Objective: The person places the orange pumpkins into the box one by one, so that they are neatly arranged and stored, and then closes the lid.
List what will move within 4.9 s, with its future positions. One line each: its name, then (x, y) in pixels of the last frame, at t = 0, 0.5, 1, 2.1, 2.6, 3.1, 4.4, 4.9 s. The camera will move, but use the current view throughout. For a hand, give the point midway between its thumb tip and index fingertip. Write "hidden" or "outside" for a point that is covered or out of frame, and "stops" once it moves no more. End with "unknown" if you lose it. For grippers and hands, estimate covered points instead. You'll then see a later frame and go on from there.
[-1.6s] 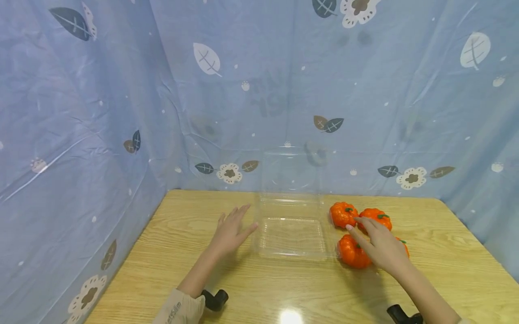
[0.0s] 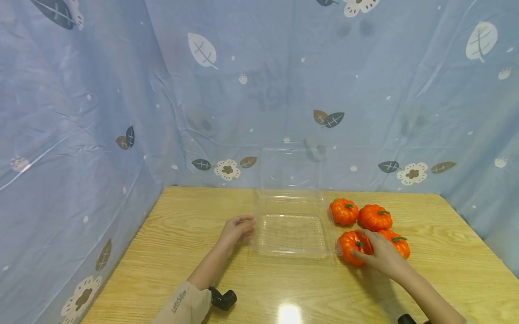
small orange pumpkin: (354, 248) (351, 247) (348, 246) (355, 243) (362, 236) (355, 230) (290, 216) (272, 215)
right hand: (356, 244) (352, 243) (348, 244) (354, 241) (361, 235) (354, 227) (288, 214) (271, 215)

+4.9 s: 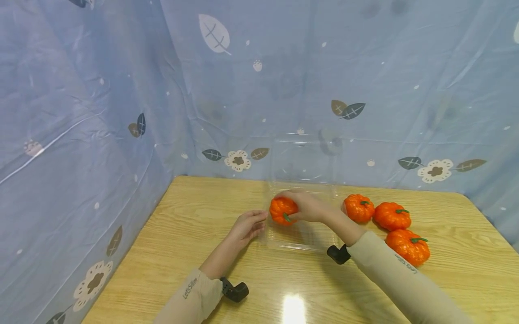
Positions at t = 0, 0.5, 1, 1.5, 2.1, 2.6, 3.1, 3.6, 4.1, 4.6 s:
right hand: (283, 210) (281, 211) (283, 210) (283, 206) (284, 205) (285, 201) (298, 202) (318, 218) (329, 218) (358, 223)

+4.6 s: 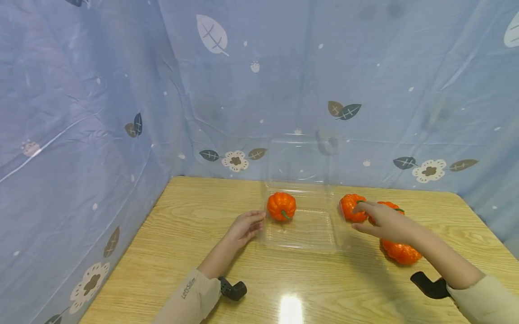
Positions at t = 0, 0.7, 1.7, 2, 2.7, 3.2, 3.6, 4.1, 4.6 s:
wide orange pumpkin: (401, 249) (401, 249) (403, 246) (403, 246) (403, 244) (404, 248) (412, 255) (417, 254) (405, 245)
right hand: (354, 222) (385, 236) (401, 248) (399, 248) (397, 246) (398, 247) (403, 247) (409, 244) (399, 238)

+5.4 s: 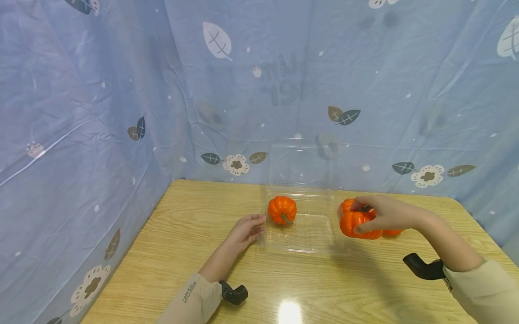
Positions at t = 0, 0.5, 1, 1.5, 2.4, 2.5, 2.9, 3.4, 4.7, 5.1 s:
wide orange pumpkin: (361, 224) (329, 219) (309, 224) (294, 229) (285, 233) stops
right hand: (356, 224) (326, 219) (304, 224) (289, 227) (281, 230) (281, 230) (281, 229) (283, 229) (319, 229) (337, 225)

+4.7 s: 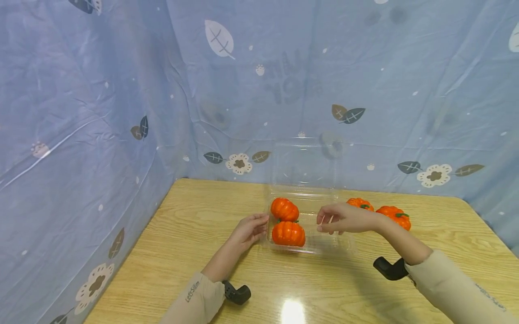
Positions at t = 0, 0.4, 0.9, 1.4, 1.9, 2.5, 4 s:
right hand: (322, 229) (341, 225) (365, 219) (368, 212) (358, 204) (354, 200) (352, 207)

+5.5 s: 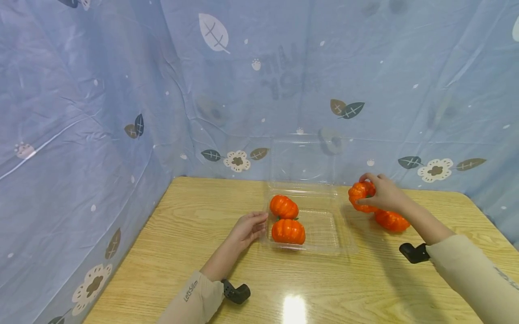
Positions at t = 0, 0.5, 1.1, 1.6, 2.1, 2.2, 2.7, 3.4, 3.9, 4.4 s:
small orange pumpkin: (363, 197) (357, 195) (334, 198) (322, 207) (317, 210) stops
right hand: (360, 195) (355, 193) (333, 197) (320, 207) (315, 214) (315, 214) (315, 214) (317, 212) (318, 210) (317, 204)

